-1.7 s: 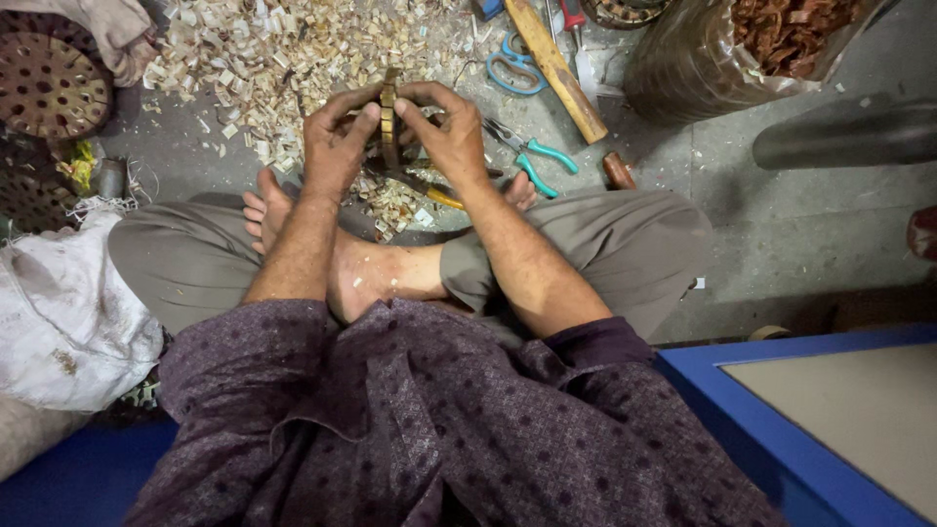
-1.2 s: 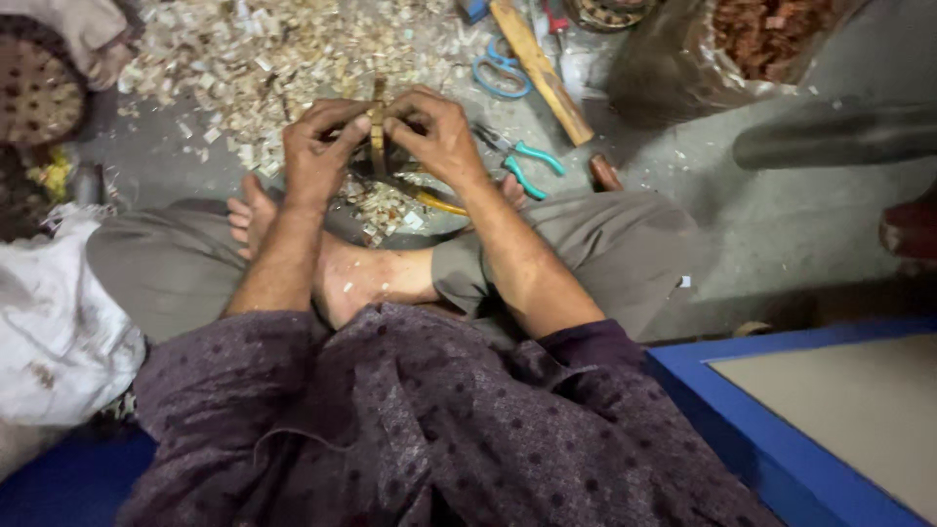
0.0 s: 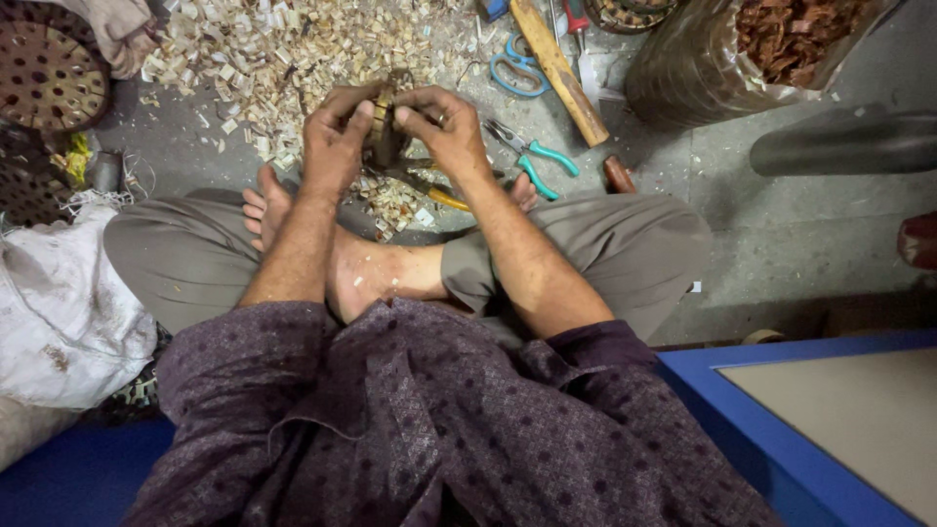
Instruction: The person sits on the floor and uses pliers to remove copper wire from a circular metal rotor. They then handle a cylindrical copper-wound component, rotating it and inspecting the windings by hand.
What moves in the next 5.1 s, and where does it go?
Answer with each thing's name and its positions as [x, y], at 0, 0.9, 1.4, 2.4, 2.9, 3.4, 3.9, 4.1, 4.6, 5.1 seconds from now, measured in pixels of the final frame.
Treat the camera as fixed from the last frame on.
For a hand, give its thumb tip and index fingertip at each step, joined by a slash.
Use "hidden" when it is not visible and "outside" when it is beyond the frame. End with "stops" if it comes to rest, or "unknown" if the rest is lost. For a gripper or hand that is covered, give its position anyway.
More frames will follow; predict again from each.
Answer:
left hand: [370, 105]/[377, 88] [352, 95]/[357, 86] [380, 117]/[379, 101] [380, 113]/[380, 100] [374, 109]/[371, 103] [372, 108]/[373, 87] [380, 109]/[384, 95] [383, 112]/[385, 96] [372, 110]/[371, 105] [378, 104]/[380, 90]

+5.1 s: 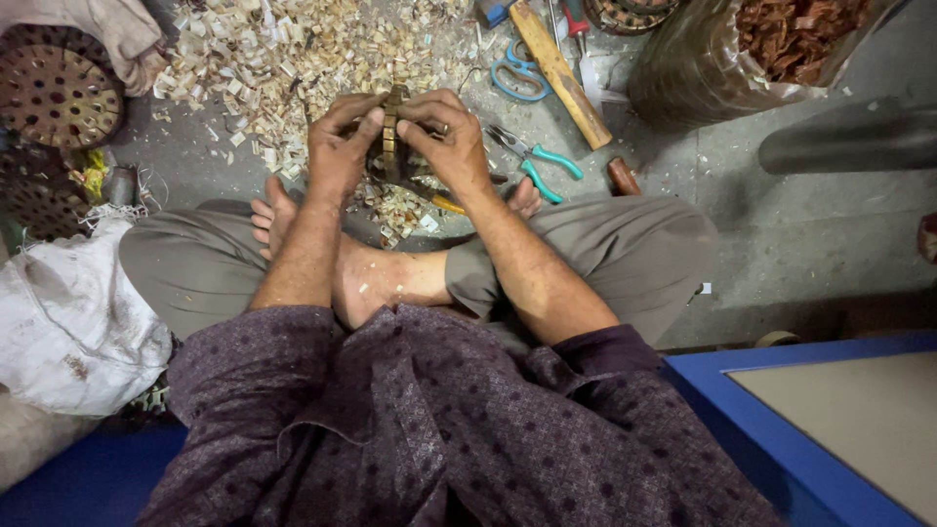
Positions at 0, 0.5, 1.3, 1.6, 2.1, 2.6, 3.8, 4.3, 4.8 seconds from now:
left hand: [379, 113]/[382, 100] [351, 98]/[358, 96] [376, 114]/[376, 105] [361, 104]/[356, 87] [372, 107]/[373, 104] stops

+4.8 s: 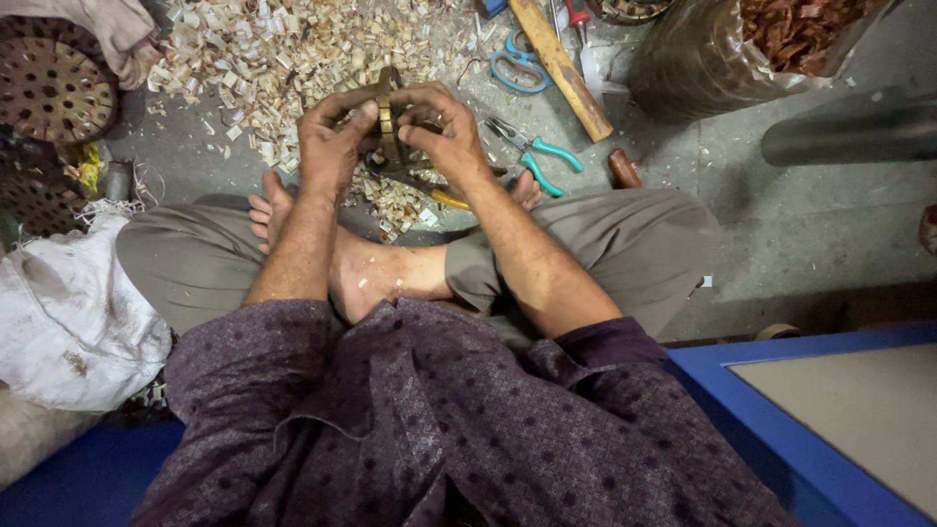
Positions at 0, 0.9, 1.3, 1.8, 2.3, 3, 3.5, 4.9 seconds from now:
left hand: [368, 108]/[368, 97] [370, 111]/[368, 91] [387, 116]/[385, 103] [371, 108]/[367, 102] [370, 108]/[368, 90] [361, 101]/[361, 100] [373, 102]/[364, 83] [327, 66]/[348, 47]
right hand: [401, 136]/[394, 104] [404, 142]/[392, 97] [412, 112]/[412, 99] [406, 124]/[403, 102] [400, 129]/[392, 101] [382, 143]/[386, 96] [404, 125]/[418, 87] outside

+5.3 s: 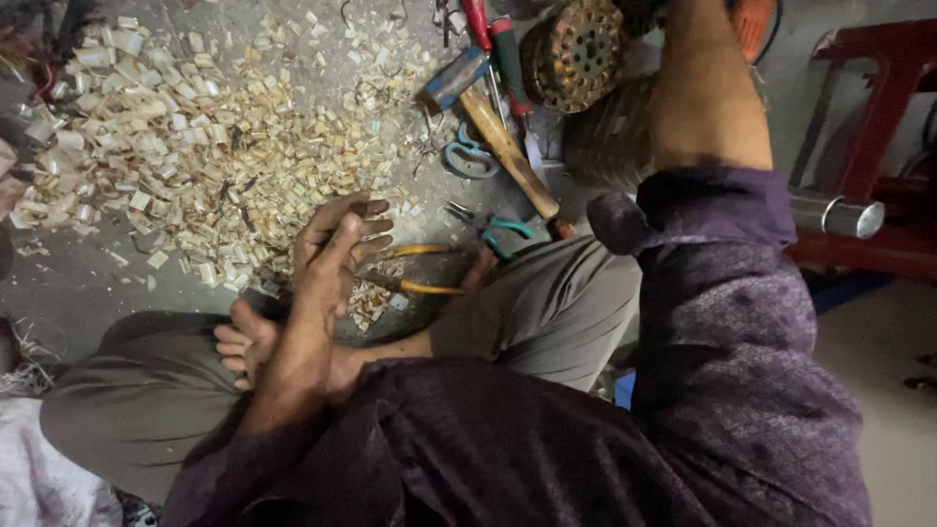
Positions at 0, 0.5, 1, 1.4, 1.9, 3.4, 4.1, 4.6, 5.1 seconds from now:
dark bare slotted metal rotor: [638, 12] [643, 34] stops
copper-wound rotor with green rim: [581, 53] [561, 57] [435, 195] [411, 262] [424, 263] [369, 295] [350, 299] [353, 299] [366, 299]
yellow-handled pliers: [406, 269] [406, 269] [406, 269] [406, 269] [406, 269] [406, 269] [437, 266] [464, 354] [456, 370]
left hand: [351, 218]/[365, 196] [363, 223]/[371, 201] [418, 306]/[380, 241] [365, 375]/[370, 319] [392, 377]/[366, 323] [319, 393]/[308, 313] [328, 382]/[285, 316] [372, 368]/[335, 332] [379, 349]/[372, 335]
right hand: [556, 86]/[581, 22] [545, 74]/[572, 4] [404, 298]/[468, 163] [470, 346]/[482, 236] [492, 320]/[496, 270] [445, 348]/[451, 362] [437, 278]/[449, 262] [494, 397]/[450, 334] [484, 417]/[446, 361]

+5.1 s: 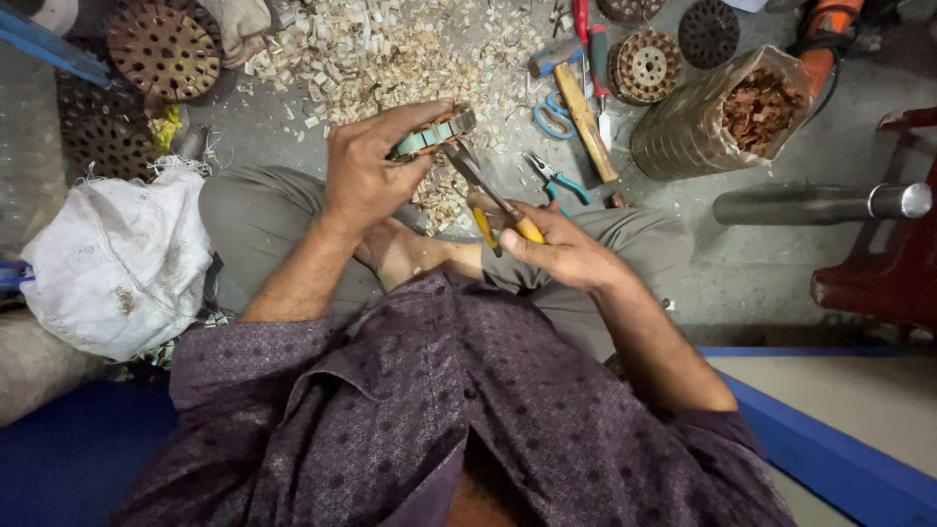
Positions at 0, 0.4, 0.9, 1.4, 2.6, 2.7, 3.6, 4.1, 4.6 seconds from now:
copper-wound rotor with green rim: [430, 135] [435, 141] [436, 139] [438, 145] [417, 111] [425, 117] [445, 126] stops
yellow-handled pliers: [489, 195] [493, 191] [490, 191] [492, 193] [497, 171] [488, 171] stops
left hand: [437, 147]/[443, 109] [442, 155]/[452, 114] [440, 156]/[448, 114] [454, 175]/[456, 119] [428, 135]/[413, 90] [435, 136]/[428, 94] [448, 145]/[450, 108] [452, 149]/[448, 120] [449, 146]/[445, 116]
right hand: [501, 239]/[478, 204] [504, 236]/[484, 209] [498, 233]/[507, 219] [497, 228]/[515, 240] [499, 203]/[489, 181] [493, 203]/[485, 181] [489, 191]/[485, 173] [491, 187]/[490, 171] [467, 187]/[489, 173]

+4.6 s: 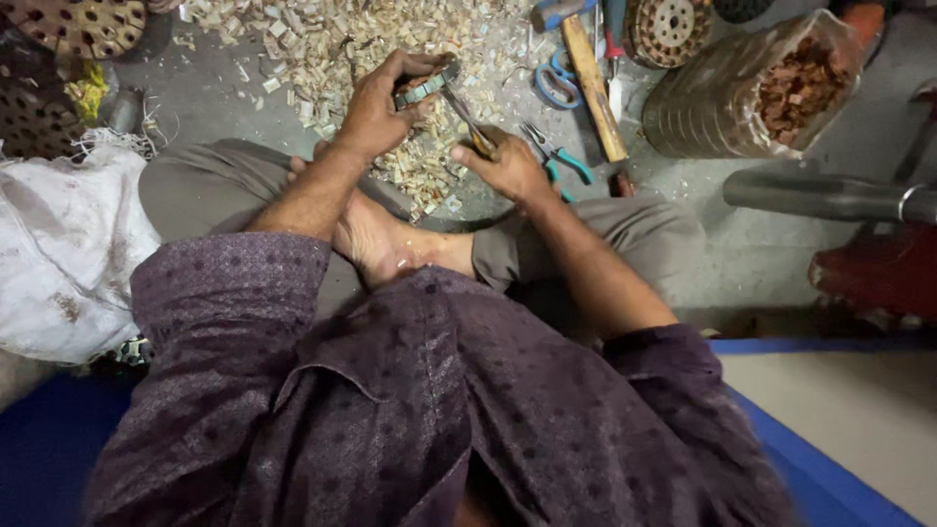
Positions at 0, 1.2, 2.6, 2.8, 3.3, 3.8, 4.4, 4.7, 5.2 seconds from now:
yellow-handled pliers: [470, 126] [478, 105] [468, 127] [470, 125] [468, 131] [463, 118] [477, 123] [479, 129] [469, 132]
left hand: [432, 105]/[427, 70] [421, 101]/[420, 52] [417, 115]/[428, 68] [419, 117]/[427, 73] [416, 117]/[429, 72] [422, 111]/[431, 67] stops
right hand: [452, 153]/[475, 135] [474, 134]/[486, 139] [464, 144]/[485, 151] [469, 144]/[483, 143] [458, 147]/[470, 121] [441, 152]/[464, 148] [468, 143]/[499, 150] [474, 157]/[471, 146] [466, 161]/[467, 155]

